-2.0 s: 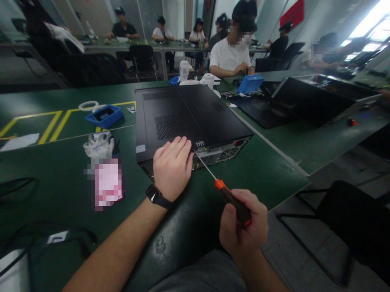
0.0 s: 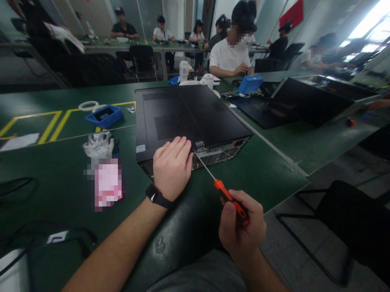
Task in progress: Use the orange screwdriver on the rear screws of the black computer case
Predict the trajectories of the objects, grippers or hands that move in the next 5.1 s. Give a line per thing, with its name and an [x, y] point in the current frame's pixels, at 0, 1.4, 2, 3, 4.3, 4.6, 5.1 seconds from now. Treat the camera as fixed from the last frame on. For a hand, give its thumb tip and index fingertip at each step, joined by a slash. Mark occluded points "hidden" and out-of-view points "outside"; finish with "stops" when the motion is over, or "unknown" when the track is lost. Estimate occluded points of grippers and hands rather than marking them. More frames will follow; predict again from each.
orange and black screwdriver: [219, 186] [219, 170] [218, 170] [217, 170] [215, 173] stops
left hand: [191, 155]/[193, 142] [192, 142]/[195, 135] stops
right hand: [226, 203]/[231, 193] [226, 183]/[228, 176] [226, 189]/[228, 178] [226, 188]/[229, 177] [223, 194]/[226, 183] [222, 196]/[226, 184] [222, 193]/[226, 180]

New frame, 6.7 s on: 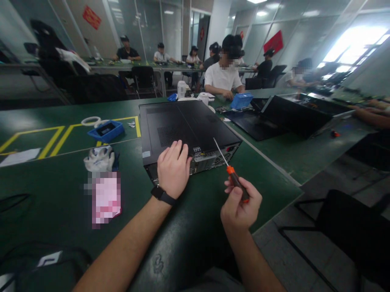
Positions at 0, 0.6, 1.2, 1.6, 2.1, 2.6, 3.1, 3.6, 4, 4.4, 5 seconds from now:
orange and black screwdriver: [230, 170] [248, 145] [241, 138] [237, 149] [236, 143] [238, 140] [211, 174] [210, 184] stops
left hand: [189, 157]/[188, 145] [186, 158]/[185, 145] [184, 159]/[183, 147] [175, 165]/[174, 152] [179, 161]/[177, 150] [182, 157]/[179, 146] stops
right hand: [234, 189]/[241, 180] [249, 151]/[250, 149] [245, 142]/[243, 146] [239, 157]/[239, 158] [239, 150]/[239, 152] [240, 148]/[240, 148] [215, 184]/[226, 181] [218, 195]/[225, 192] [218, 192]/[225, 188] stops

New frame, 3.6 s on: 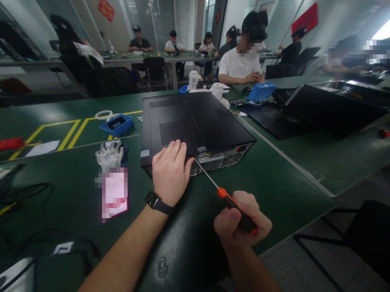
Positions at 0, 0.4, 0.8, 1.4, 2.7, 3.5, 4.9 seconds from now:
orange and black screwdriver: [222, 193] [223, 190] [223, 190] [223, 189] [215, 193] stops
right hand: [232, 208]/[241, 205] [233, 204]/[242, 201] [233, 204]/[243, 199] [231, 204]/[243, 200] [222, 219]/[224, 208] [228, 226]/[227, 208] [226, 226]/[227, 211]

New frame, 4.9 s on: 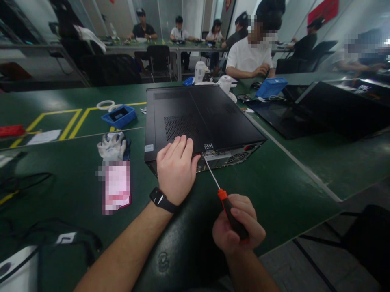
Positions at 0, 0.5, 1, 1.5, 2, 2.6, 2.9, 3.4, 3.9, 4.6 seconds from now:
right hand: [234, 231]/[235, 215] [234, 220]/[241, 213] [234, 225]/[238, 215] [235, 222]/[242, 215] [233, 218]/[241, 213] [235, 226]/[238, 211] [234, 224]/[241, 213] [232, 226]/[237, 211] [232, 227]/[237, 211] [233, 218]/[241, 212]

